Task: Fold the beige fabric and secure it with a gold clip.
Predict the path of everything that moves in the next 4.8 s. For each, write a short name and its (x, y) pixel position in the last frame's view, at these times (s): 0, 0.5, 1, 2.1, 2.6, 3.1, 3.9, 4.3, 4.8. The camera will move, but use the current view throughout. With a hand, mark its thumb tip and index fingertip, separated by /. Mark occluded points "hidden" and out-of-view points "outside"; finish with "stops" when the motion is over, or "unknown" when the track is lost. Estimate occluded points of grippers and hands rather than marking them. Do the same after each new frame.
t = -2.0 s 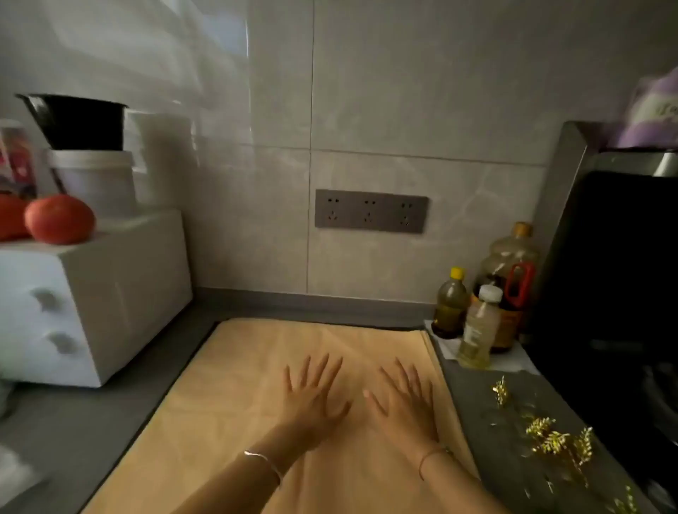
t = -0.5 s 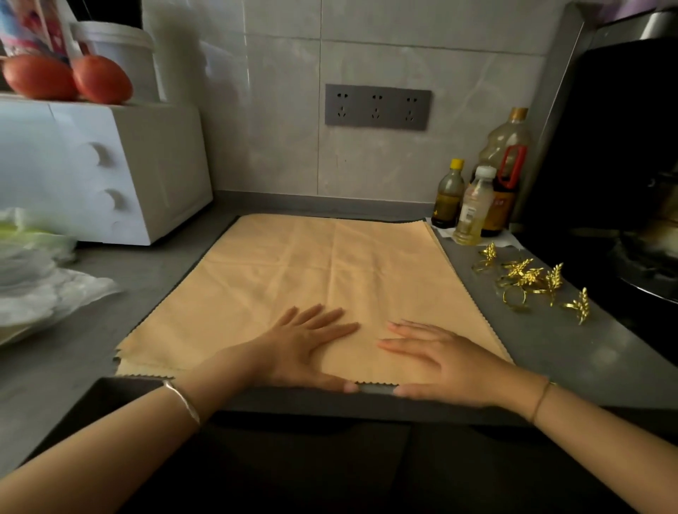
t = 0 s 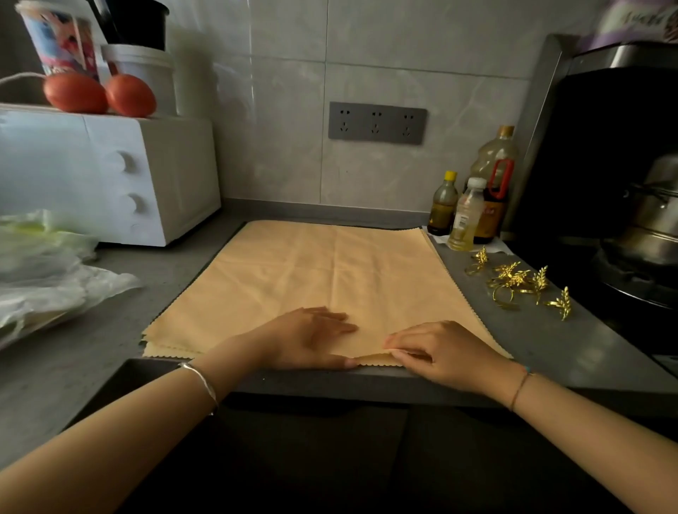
beige fabric napkin: (328, 286) (332, 279) (350, 294) (343, 293) (345, 293) (346, 299) (345, 293) stops
left hand: (354, 362)/(360, 321) (303, 314)/(312, 309) (308, 322)/(295, 315) (289, 244)/(290, 240) (299, 243)/(295, 248) (324, 265)/(322, 239) (340, 303)/(340, 280) (300, 297)/(303, 277) (315, 332)/(318, 292)
right hand: (391, 352)/(378, 345) (417, 315)/(404, 311) (462, 332)/(486, 339) (395, 253)/(394, 249) (393, 255)/(397, 257) (392, 262)/(387, 248) (343, 301)/(338, 281) (416, 310)/(420, 284) (402, 340)/(391, 297)

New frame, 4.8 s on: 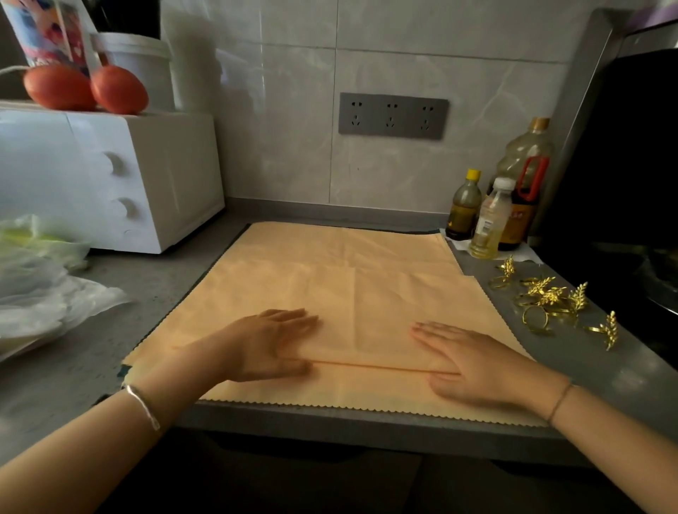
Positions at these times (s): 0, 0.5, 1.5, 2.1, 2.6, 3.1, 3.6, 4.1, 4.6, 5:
beige fabric napkin: (353, 316) (360, 308) (366, 310) (367, 312) (362, 312) (367, 312) (364, 310) (356, 310) (360, 307) (364, 309)
left hand: (316, 365)/(321, 313) (299, 327)/(310, 334) (318, 287)/(316, 278) (355, 303)/(352, 280) (349, 300)/(346, 277) (352, 298)/(346, 278) (350, 300)/(344, 277) (283, 291)/(275, 271) (344, 275)/(339, 265) (348, 289)/(340, 282)
right hand: (417, 375)/(404, 320) (448, 334)/(417, 338) (417, 292)/(422, 296) (402, 282)/(395, 274) (370, 298)/(372, 276) (455, 305)/(464, 285) (380, 297)/(382, 277) (381, 299)/(384, 279) (367, 323)/(358, 302) (360, 325)/(350, 324)

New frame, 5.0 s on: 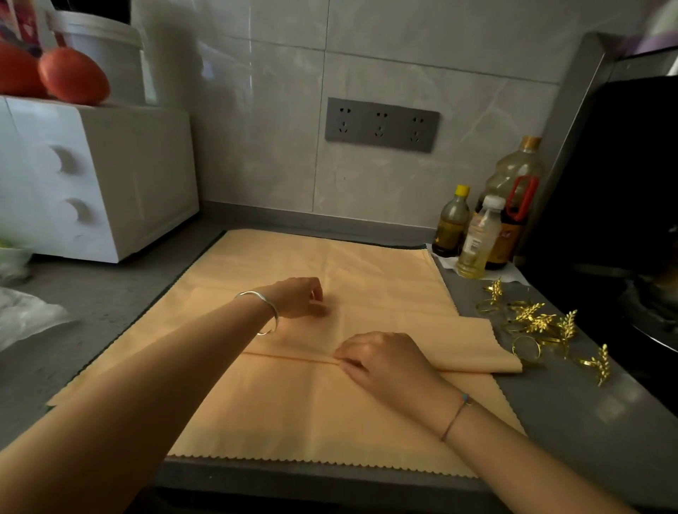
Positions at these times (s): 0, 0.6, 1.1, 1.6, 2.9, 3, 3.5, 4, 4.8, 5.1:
beige fabric napkin: (344, 334) (352, 348) (367, 354) (368, 352) (373, 324) (372, 320) (377, 326) (375, 329) (372, 322) (378, 356)
left hand: (328, 310)/(320, 301) (326, 331)/(320, 323) (354, 360)/(363, 314) (354, 337)/(378, 353) (341, 328)/(338, 342) (340, 327)/(338, 340) (343, 335)/(342, 348) (345, 338)/(339, 348) (380, 375)/(364, 323) (357, 413)/(386, 349)
right hand: (339, 355)/(329, 353) (394, 334)/(384, 332) (412, 367)/(387, 346) (406, 397)/(391, 386) (394, 288)/(393, 290) (394, 287)/(395, 290) (394, 338)/(408, 336) (407, 331)/(422, 328) (401, 362)/(383, 326) (423, 419)/(380, 375)

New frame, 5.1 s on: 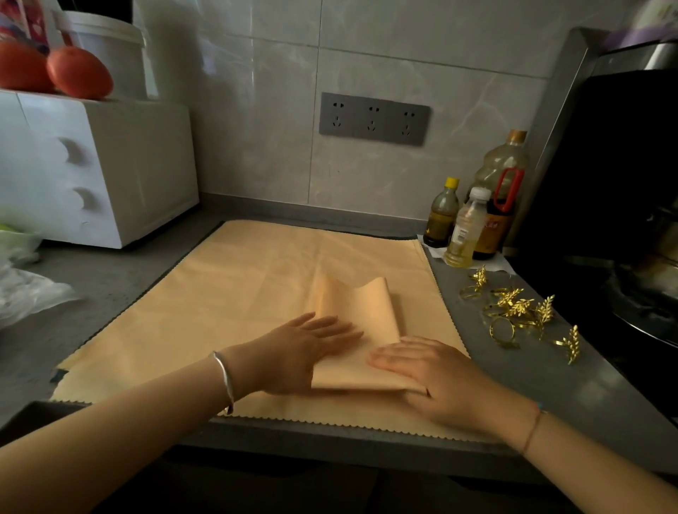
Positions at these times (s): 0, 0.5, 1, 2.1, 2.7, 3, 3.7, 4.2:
beige fabric napkin: (358, 332) (361, 339) (366, 310) (360, 312) (354, 316) (364, 315) (365, 334) (361, 321)
left hand: (338, 383)/(366, 327) (324, 372)/(349, 325) (332, 326)/(322, 330) (353, 286)/(350, 289) (349, 315)/(349, 288) (355, 316)/(366, 297) (330, 350)/(363, 326) (331, 317)/(319, 329)
right hand: (394, 386)/(359, 350) (402, 360)/(378, 338) (389, 328)/(393, 343) (377, 306)/(387, 298) (364, 303)/(361, 282) (387, 324)/(374, 301) (403, 377)/(388, 352) (390, 322)/(398, 323)

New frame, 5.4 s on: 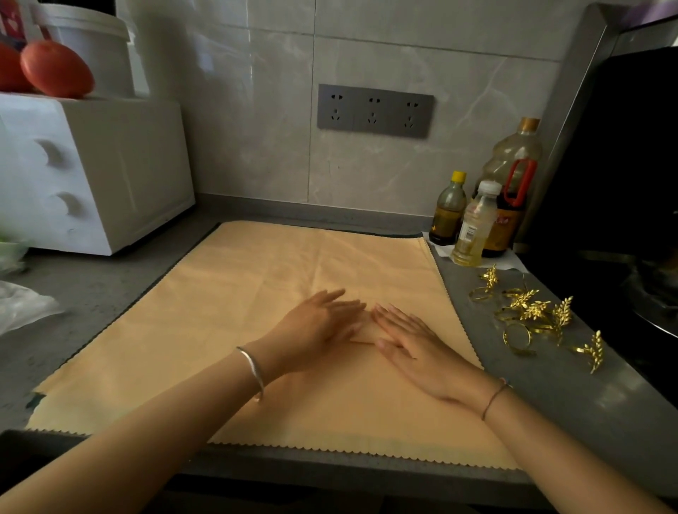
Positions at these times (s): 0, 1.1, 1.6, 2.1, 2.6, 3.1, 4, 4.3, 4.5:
beige fabric napkin: (366, 326) (368, 360) (364, 345) (368, 340) (375, 340) (398, 332) (417, 296) (370, 249) (356, 243)
gold leaf napkin ring: (518, 330) (518, 330) (518, 330) (518, 330) (518, 330) (518, 330) (494, 301) (435, 268) (404, 264)
left hand: (360, 322)/(369, 302) (334, 377)/(350, 356) (337, 335)/(347, 325) (363, 340)/(376, 313) (378, 343)/(384, 325) (410, 339)/(411, 322) (435, 301)/(428, 284) (383, 254)/(375, 246) (368, 248)/(362, 242)
right hand: (375, 338)/(369, 304) (400, 379)/(387, 361) (400, 343)/(396, 335) (396, 338)/(390, 329) (395, 355)/(391, 329) (421, 339)/(419, 330) (481, 316)/(487, 295) (433, 261)/(419, 259) (402, 258)/(387, 259)

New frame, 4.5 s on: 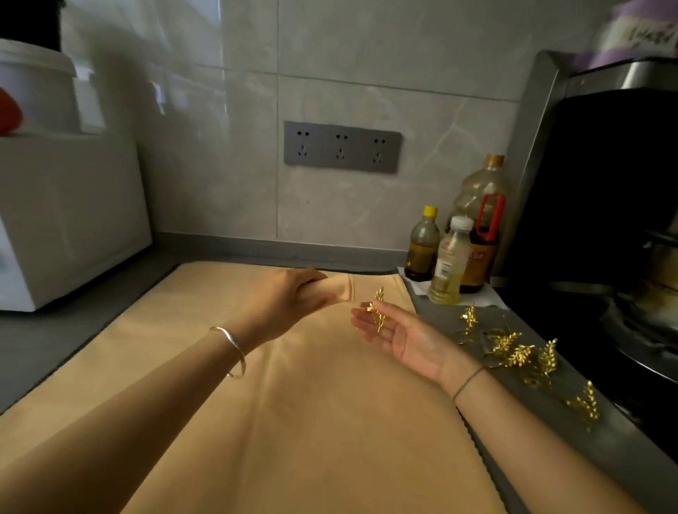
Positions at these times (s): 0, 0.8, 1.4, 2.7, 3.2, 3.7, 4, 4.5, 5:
beige fabric napkin: (322, 289) (324, 326) (325, 328) (332, 329) (336, 342) (332, 343) (329, 336) (334, 338) (339, 341)
gold leaf napkin ring: (376, 313) (346, 322) (338, 324) (325, 326) (341, 340) (342, 340) (332, 330) (339, 333) (344, 339)
left hand: (335, 296)/(329, 288) (331, 331)/(335, 316) (332, 334)/(335, 317) (331, 338)/(338, 302) (319, 357)/(321, 319) (326, 353)/(326, 326) (313, 342)/(314, 319) (316, 347)/(314, 322) (321, 362)/(328, 318)
right hand: (372, 307)/(357, 306) (337, 324)/(343, 319) (355, 312)/(340, 312) (356, 340)/(357, 321) (356, 357)/(361, 329) (329, 356)/(333, 327) (365, 333)/(379, 328) (364, 344)/(370, 347) (349, 348)/(354, 318)

